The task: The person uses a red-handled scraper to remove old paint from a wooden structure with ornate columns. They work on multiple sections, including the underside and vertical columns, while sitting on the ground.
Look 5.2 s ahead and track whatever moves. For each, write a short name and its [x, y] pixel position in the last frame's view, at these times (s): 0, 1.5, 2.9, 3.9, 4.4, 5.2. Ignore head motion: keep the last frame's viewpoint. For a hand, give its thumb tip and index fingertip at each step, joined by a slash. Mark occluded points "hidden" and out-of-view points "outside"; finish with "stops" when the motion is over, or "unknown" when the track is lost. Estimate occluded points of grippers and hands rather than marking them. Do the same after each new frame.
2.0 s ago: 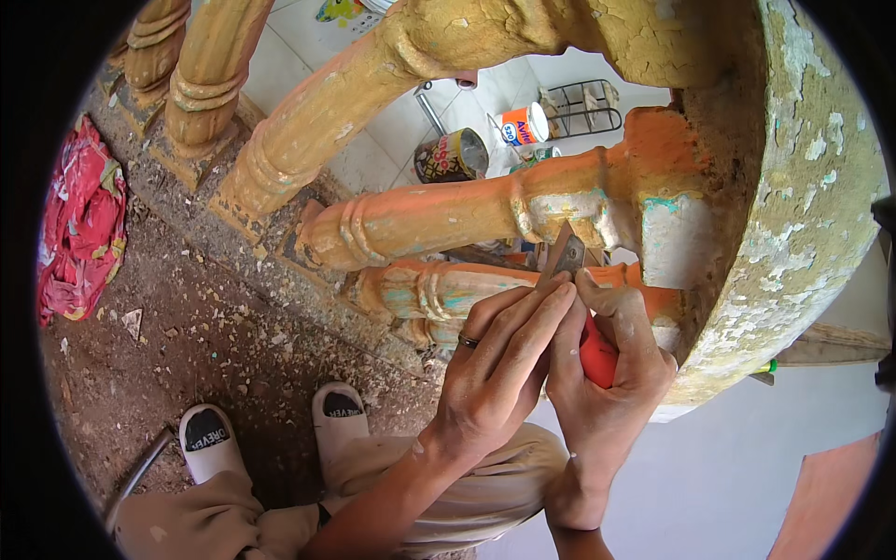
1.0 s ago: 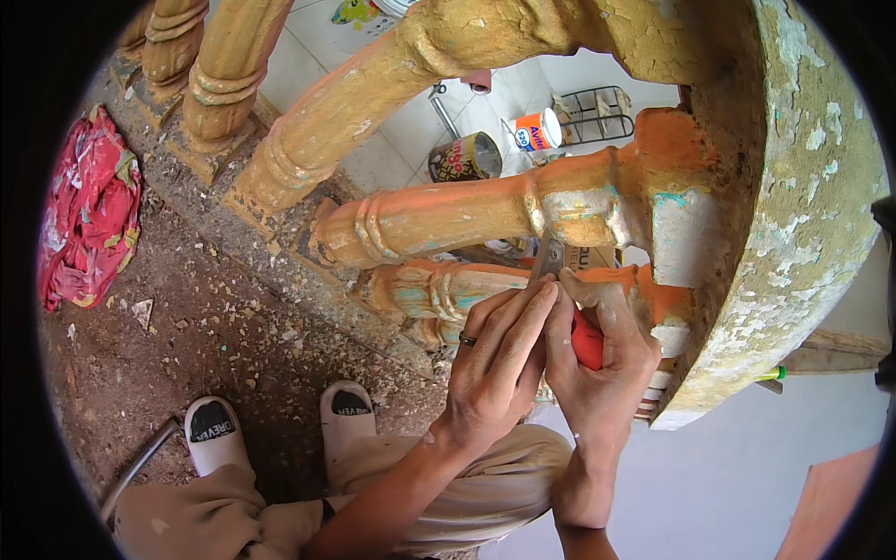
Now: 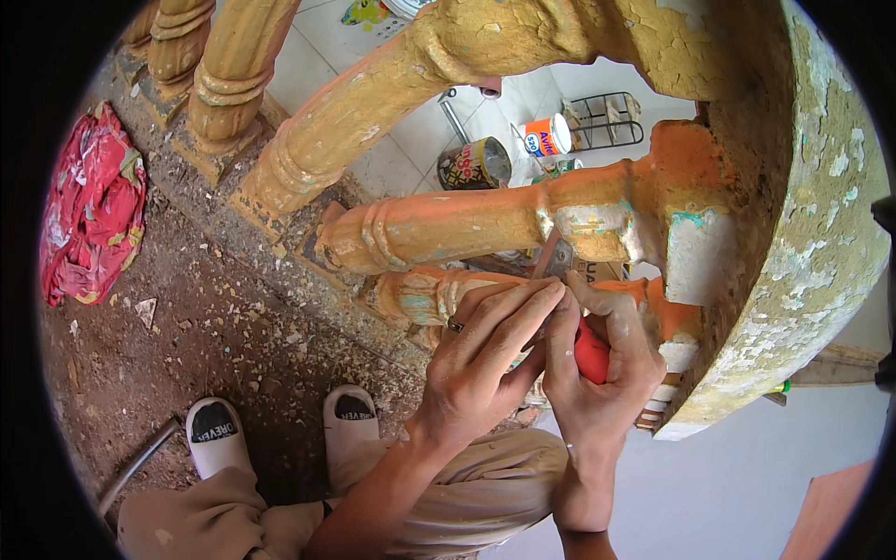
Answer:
red-handled metal paint scraper: [570, 297] [568, 281] [610, 307] [599, 310] [580, 306] [597, 299]
left hand: [536, 336]/[558, 282] [519, 323]/[554, 266] [583, 356]/[612, 294] [570, 363]/[598, 292] [563, 355]/[586, 284] [572, 346]/[595, 286]
right hand: [563, 303]/[569, 290] [570, 281]/[579, 264] [602, 326]/[624, 286] [596, 322]/[605, 285] [577, 321]/[592, 282] [587, 311]/[605, 282]

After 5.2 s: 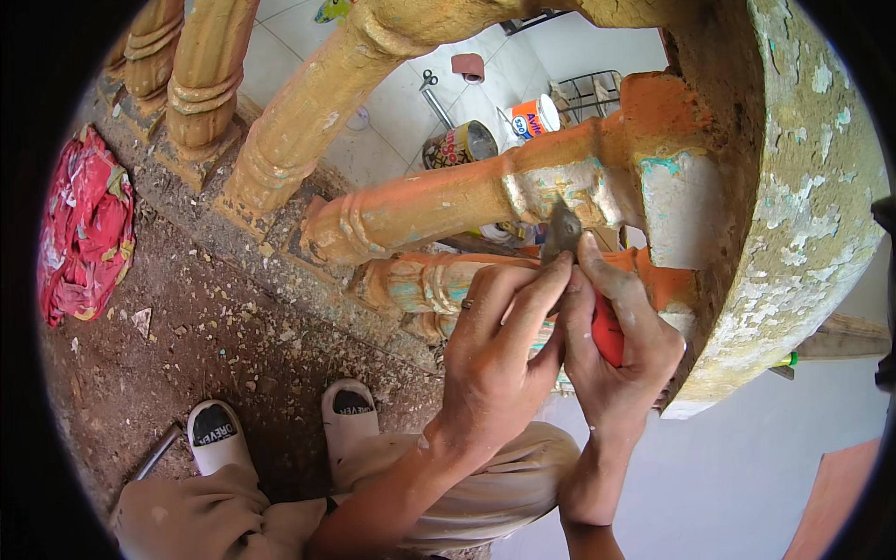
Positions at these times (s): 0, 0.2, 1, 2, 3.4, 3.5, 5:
red-handled metal paint scraper: [578, 270] [597, 282] [608, 293] [598, 282] [564, 287] [558, 284] [249, 272]
left hand: [557, 322]/[572, 255] [564, 332]/[590, 265] [575, 339]/[597, 277] [567, 329]/[588, 271] [545, 324]/[550, 268] [545, 321]/[550, 267] unknown
right hand: [570, 284]/[584, 250] [590, 284]/[613, 248] [603, 303]/[621, 273] [587, 297]/[604, 263] [565, 292]/[570, 258] [563, 293]/[565, 260] [246, 274]/[265, 270]

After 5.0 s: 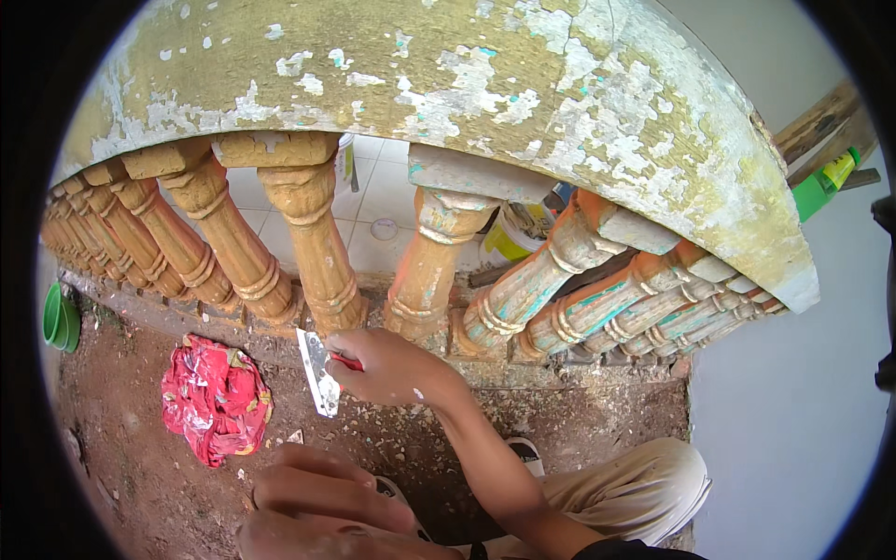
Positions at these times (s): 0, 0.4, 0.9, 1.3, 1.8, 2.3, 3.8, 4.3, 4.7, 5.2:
red-handled metal paint scraper: [335, 365] [448, 312] [445, 277] [448, 270] [443, 267] [442, 270] [431, 265] [412, 285] [388, 277] [379, 276]
left hand: outside [434, 290]/[426, 258] [431, 284]/[424, 293] [416, 268]/[423, 290] [415, 265]/[420, 284] [415, 268]/[415, 278] [409, 267]/[408, 282] [399, 274]/[393, 272] [374, 274]/[377, 286] [357, 271]/[370, 291]
right hand: [331, 367]/[346, 361] [450, 308]/[450, 319] [452, 273]/[447, 287] [449, 269]/[447, 276] [451, 262]/[445, 278] [455, 258]/[443, 271] [439, 254]/[433, 268] [431, 269]/[419, 280] [409, 266]/[394, 277] [399, 264]/[384, 268]

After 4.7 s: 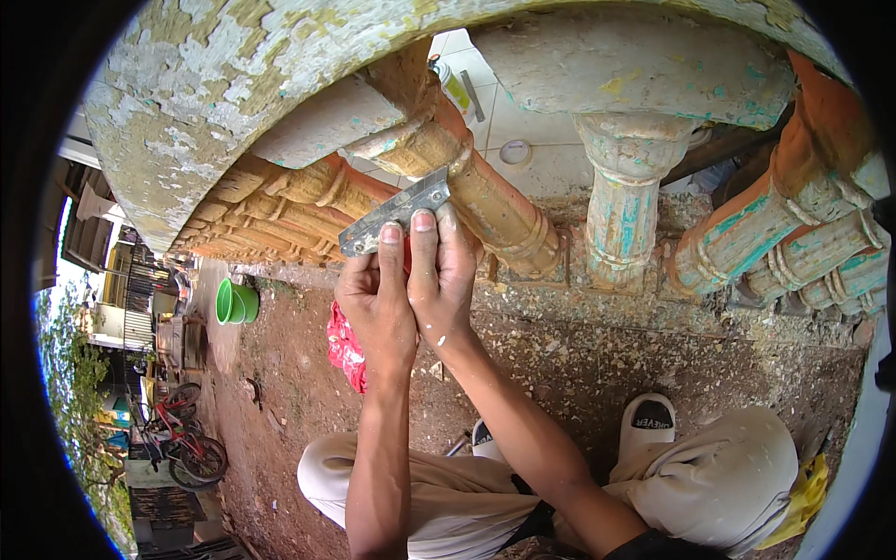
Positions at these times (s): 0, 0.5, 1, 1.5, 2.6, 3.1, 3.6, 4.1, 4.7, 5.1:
red-handled metal paint scraper: [405, 232] [402, 231] [410, 234] [404, 236] [449, 222] [439, 234] [412, 220] [415, 238] [425, 226] [423, 203]
left hand: [387, 234]/[405, 241] [377, 233]/[404, 246] [393, 236]/[418, 245] [382, 237]/[417, 251] [420, 228]/[459, 204] [415, 243]/[448, 222] [388, 235]/[426, 224] [395, 243]/[433, 256] [403, 230]/[442, 240] [400, 223]/[445, 225]
right hand: [416, 218]/[411, 231] [411, 216]/[406, 222] [422, 216]/[417, 233] [411, 222]/[411, 229] [444, 206]/[454, 216] [436, 216]/[447, 240] [407, 201]/[418, 227] [424, 215]/[424, 239] [431, 206]/[424, 226] [435, 177]/[434, 215]

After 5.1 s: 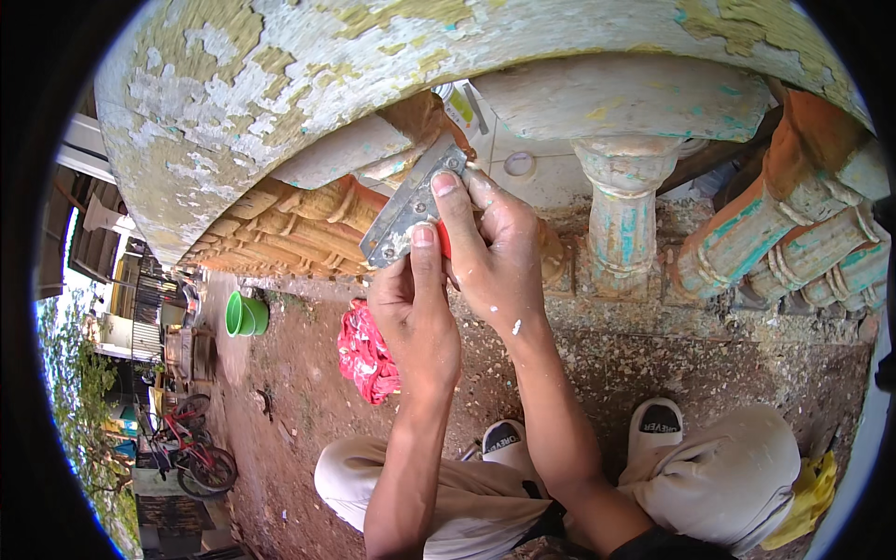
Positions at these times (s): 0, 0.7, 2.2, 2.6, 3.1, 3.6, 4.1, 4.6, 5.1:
red-handled metal paint scraper: [431, 220] [424, 230] [431, 244] [413, 221] [411, 223] [419, 247] [407, 253] [398, 242] [397, 239]
left hand: [410, 239]/[452, 240] [402, 243]/[440, 246] [411, 250]/[436, 245] [397, 228]/[421, 228] [383, 221]/[410, 227] [400, 242]/[428, 252] [387, 253]/[415, 263] [375, 247]/[411, 250] [375, 245]/[412, 246]
right hand: [442, 194]/[442, 231] [427, 216]/[433, 236] [431, 241]/[436, 248] [410, 222]/[417, 229] [401, 222]/[413, 229] [418, 244]/[423, 245] [412, 244]/[413, 251] [397, 237]/[404, 237] [398, 233]/[400, 232]

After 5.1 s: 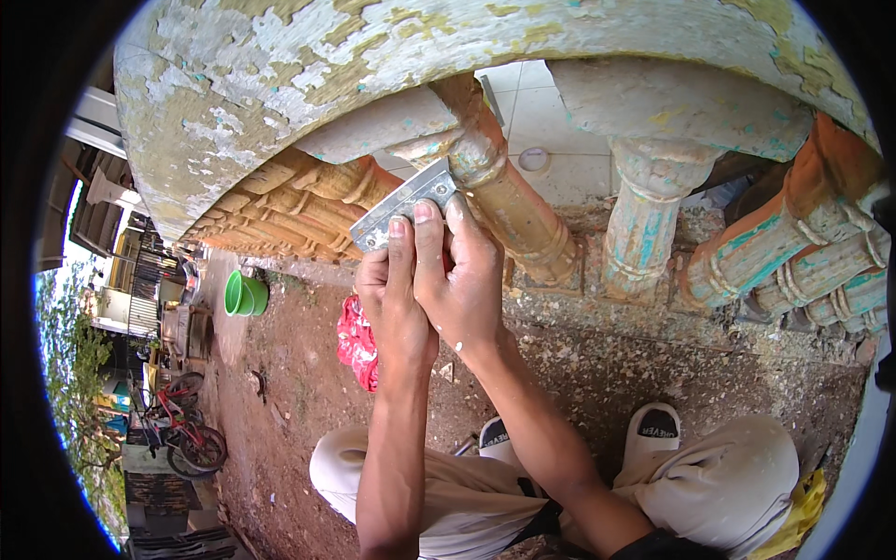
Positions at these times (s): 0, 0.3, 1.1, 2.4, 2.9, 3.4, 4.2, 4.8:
red-handled metal paint scraper: [417, 224] [416, 224] [427, 219] [458, 221] [460, 217] [444, 205] [462, 232] [462, 243]
left hand: [394, 228]/[432, 232] [391, 233]/[424, 212] [402, 224]/[441, 233] [437, 207]/[461, 226] [435, 203]/[462, 224] [413, 192]/[443, 205] [457, 220]/[463, 210] [462, 241]/[457, 228]
right hand: [419, 218]/[421, 217] [415, 221]/[425, 229] [428, 208]/[431, 221] [456, 219]/[461, 228] [452, 217]/[458, 225] [432, 199]/[446, 221] [481, 196]/[463, 225] [485, 208]/[464, 249]

